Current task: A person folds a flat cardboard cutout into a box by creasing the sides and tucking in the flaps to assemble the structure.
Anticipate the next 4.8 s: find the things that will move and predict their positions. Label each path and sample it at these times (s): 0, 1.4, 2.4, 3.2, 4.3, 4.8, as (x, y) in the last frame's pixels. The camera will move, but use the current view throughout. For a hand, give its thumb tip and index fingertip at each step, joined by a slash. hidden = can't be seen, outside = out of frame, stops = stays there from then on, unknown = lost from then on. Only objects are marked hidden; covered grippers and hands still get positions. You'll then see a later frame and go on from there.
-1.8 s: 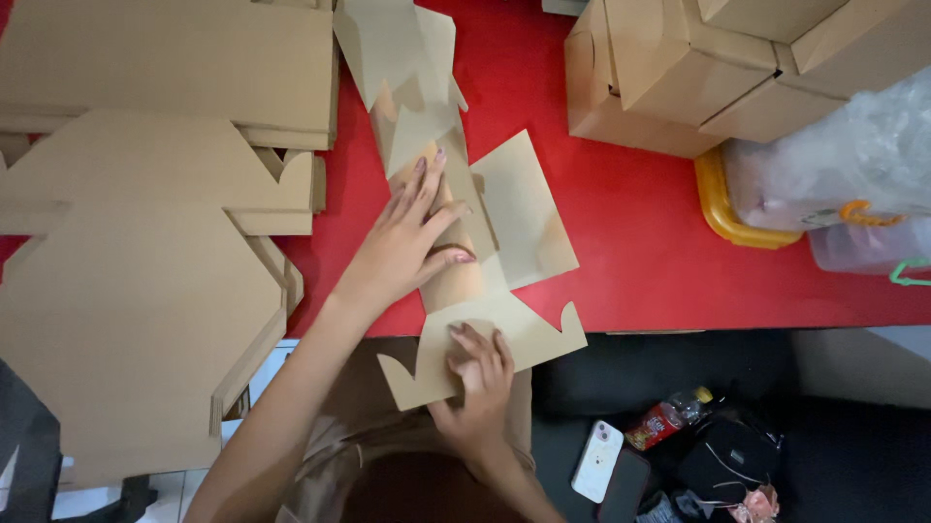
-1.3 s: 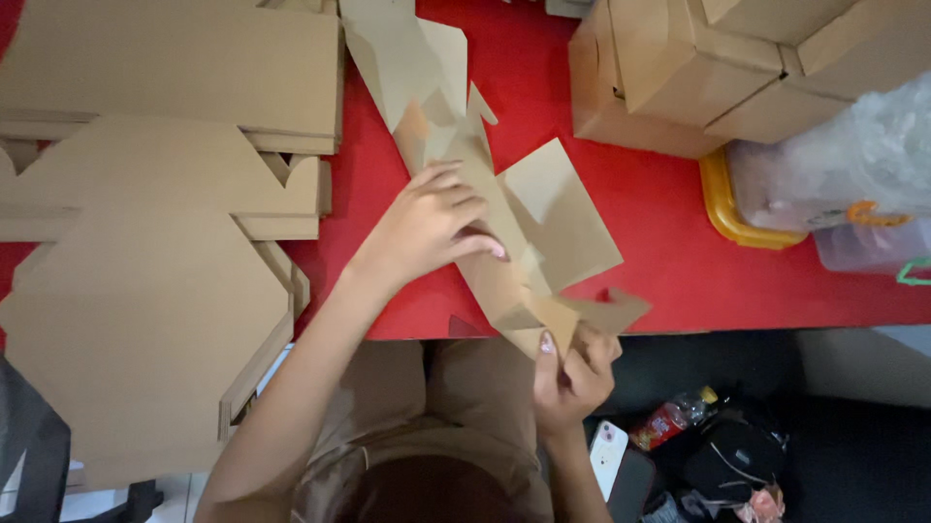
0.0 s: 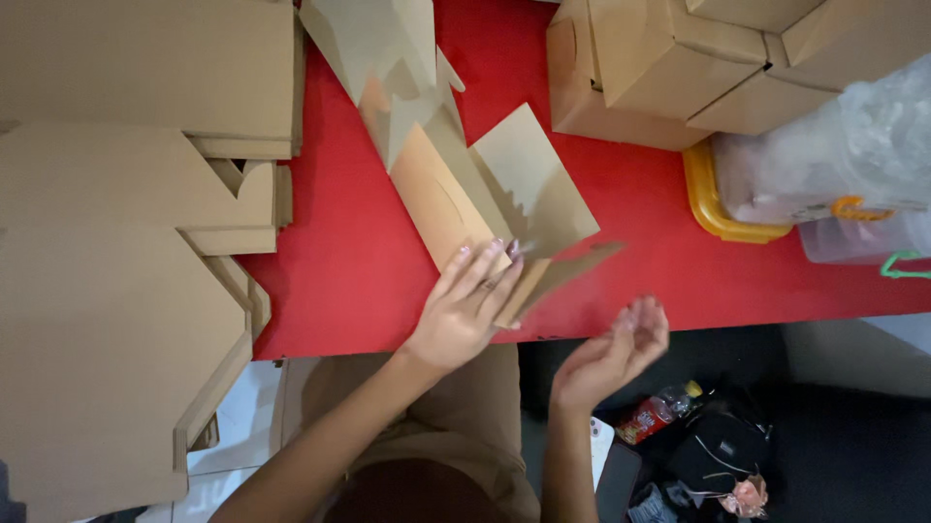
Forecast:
brown cardboard box cutout: (458, 196) (448, 179) (473, 179) (486, 191) (482, 185) (485, 182)
left hand: (521, 313)/(524, 264) (459, 288)/(479, 251) (496, 309)/(496, 295) (523, 247)/(517, 254) (517, 242)/(513, 255) (517, 240)/(520, 250)
right hand: (628, 317)/(654, 308) (504, 324)/(534, 256) (520, 321)/(525, 295) (555, 293)/(564, 298) (558, 285)/(538, 250) (552, 273)/(538, 246)

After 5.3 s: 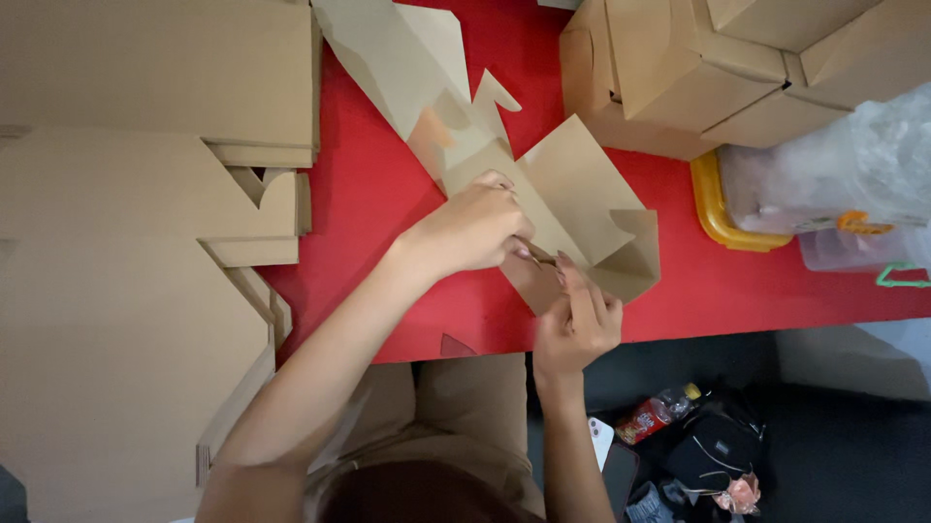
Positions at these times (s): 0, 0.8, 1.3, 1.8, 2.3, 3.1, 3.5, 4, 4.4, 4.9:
brown cardboard box cutout: (502, 182) (501, 177) (510, 197) (488, 201) (476, 194) (467, 199) (470, 202) (466, 203) (465, 204) (457, 204)
left hand: (529, 257)/(519, 251) (532, 245)/(520, 243) (532, 245)/(514, 240) (566, 222)/(564, 210) (541, 230)/(528, 238) (555, 214)/(530, 235) (558, 213)/(532, 243) (578, 239)/(559, 249) (577, 297)/(566, 298) (588, 307)/(568, 310)
right hand: (588, 287)/(562, 262) (553, 260)/(563, 241) (598, 271)/(632, 249) (616, 296)/(614, 311) (620, 304)/(612, 315) (611, 288)/(612, 299) (615, 278)/(611, 288) (599, 276)/(580, 277) (588, 272)/(568, 272) (585, 285)/(568, 279)

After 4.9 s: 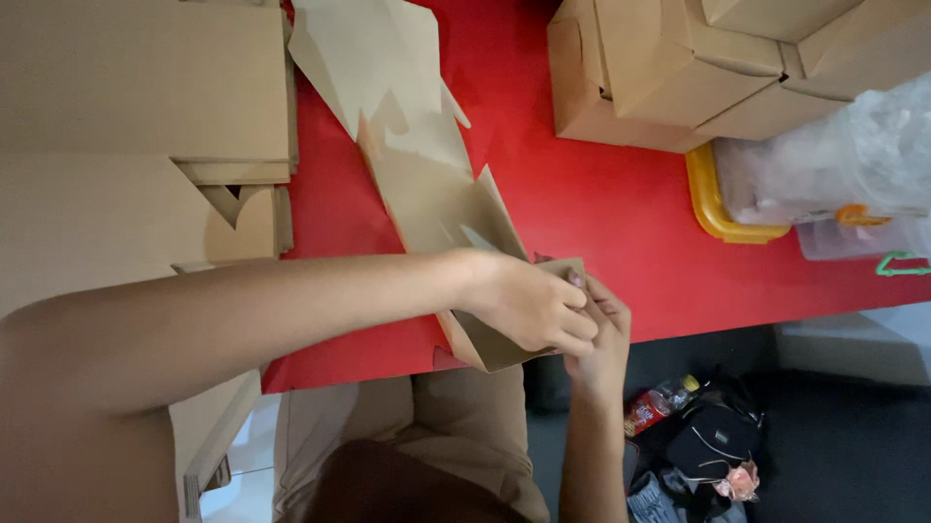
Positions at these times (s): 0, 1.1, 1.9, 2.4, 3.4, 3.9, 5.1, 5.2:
brown cardboard box cutout: (444, 211) (427, 215) (419, 209) (413, 186) (387, 207) (385, 203) (388, 216) (391, 216)
left hand: (581, 317)/(560, 319) (477, 233)/(464, 225) (499, 237)/(483, 235) (496, 192)/(492, 178) (460, 303)/(438, 322) (454, 314)/(429, 342) (451, 357)/(433, 373) (432, 377)/(432, 379)
right hand: (578, 288)/(561, 282) (539, 276)/(513, 276) (531, 269)/(505, 280) (504, 254)/(503, 239) (467, 280)/(475, 323) (476, 273)/(477, 312) (473, 266)/(486, 243) (478, 262)/(494, 238)

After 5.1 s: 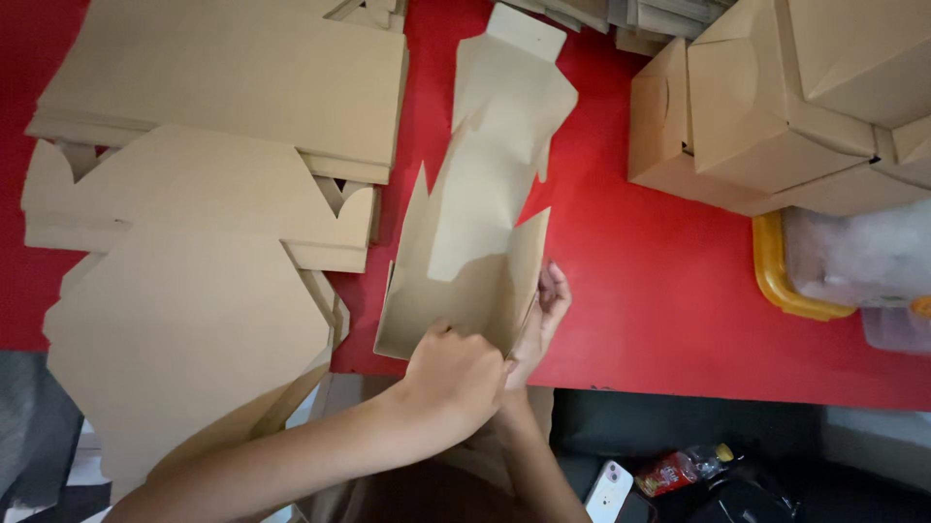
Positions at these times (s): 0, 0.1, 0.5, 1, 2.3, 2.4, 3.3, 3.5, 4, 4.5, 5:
brown cardboard box cutout: (468, 232) (472, 233) (478, 210) (496, 205) (601, 307) (592, 300) (586, 264) (589, 264) (579, 265) (576, 261) (563, 252)
left hand: (504, 375)/(483, 388) (483, 390)/(482, 393) (443, 367)/(457, 366) (439, 359)/(456, 366) (515, 354)/(501, 353) (513, 346)/(503, 348) (514, 309)/(512, 316) (515, 303)/(511, 309) (510, 306)/(509, 312) (469, 300)/(463, 309) (464, 308)/(465, 315)
right hand: (540, 292)/(555, 272) (546, 289)/(564, 270) (561, 213)/(572, 169) (582, 175)/(583, 189) (591, 356)/(590, 366) (575, 346)/(575, 359) (579, 307)/(577, 315) (570, 308)/(569, 315) (546, 309)/(548, 315) (538, 321)/(554, 288) (524, 315)/(523, 292)

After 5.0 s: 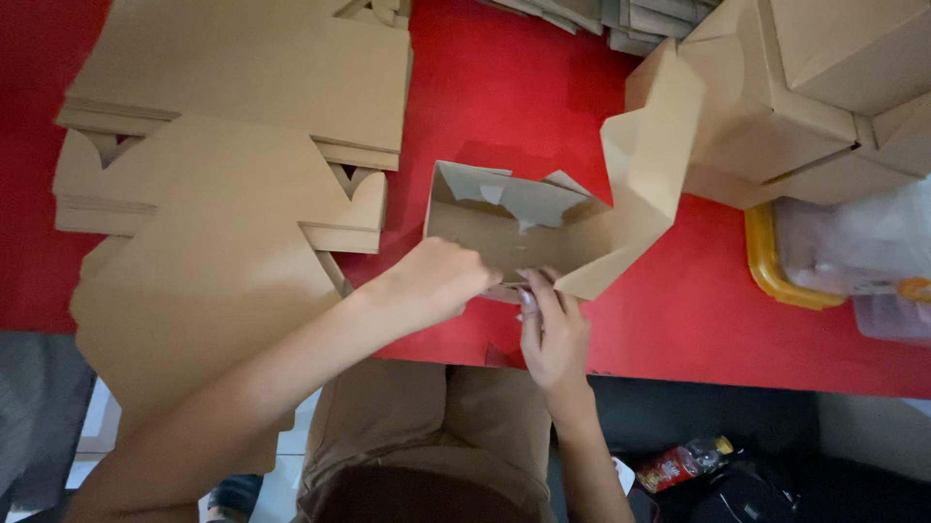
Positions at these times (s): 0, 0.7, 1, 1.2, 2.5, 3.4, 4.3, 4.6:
brown cardboard box cutout: (560, 232) (526, 201) (523, 196) (538, 177) (487, 220) (461, 196) (443, 206) (445, 208)
left hand: (465, 289)/(466, 296) (466, 230)/(456, 208) (489, 233)/(448, 198) (469, 206)/(420, 161) (478, 277)/(391, 173) (448, 259)/(312, 180) (430, 260)/(317, 184) (417, 257)/(320, 187)
right hand: (524, 294)/(522, 273) (551, 262)/(556, 265) (551, 242)/(539, 237) (568, 207)/(548, 193) (521, 251)/(519, 217) (527, 171)/(531, 173) (510, 160)/(507, 161) (511, 176)/(511, 173)

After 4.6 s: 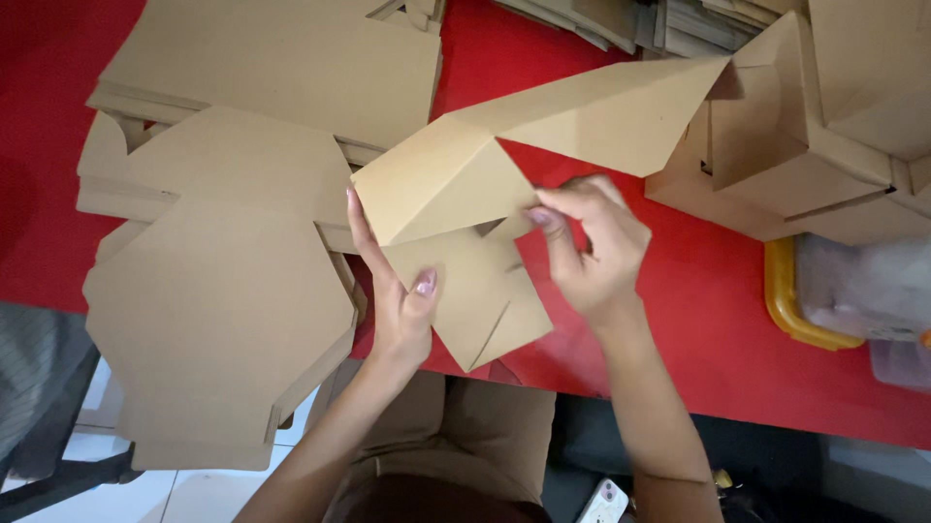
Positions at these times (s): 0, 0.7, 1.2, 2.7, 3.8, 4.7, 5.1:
brown cardboard box cutout: (465, 225) (479, 232) (474, 234) (480, 236) (495, 239) (499, 244) (513, 248)
left hand: (432, 272)/(341, 192) (464, 286)/(358, 190) (450, 287)/(360, 186) (462, 289)/(367, 190) (478, 307)/(412, 195) (469, 294)/(405, 185) (472, 303)/(421, 191)
right hand: (535, 200)/(535, 196) (540, 192)/(553, 194) (534, 205)/(547, 203) (540, 204)/(556, 193) (551, 236)/(553, 241) (580, 215)/(588, 229) (592, 240)/(603, 246)

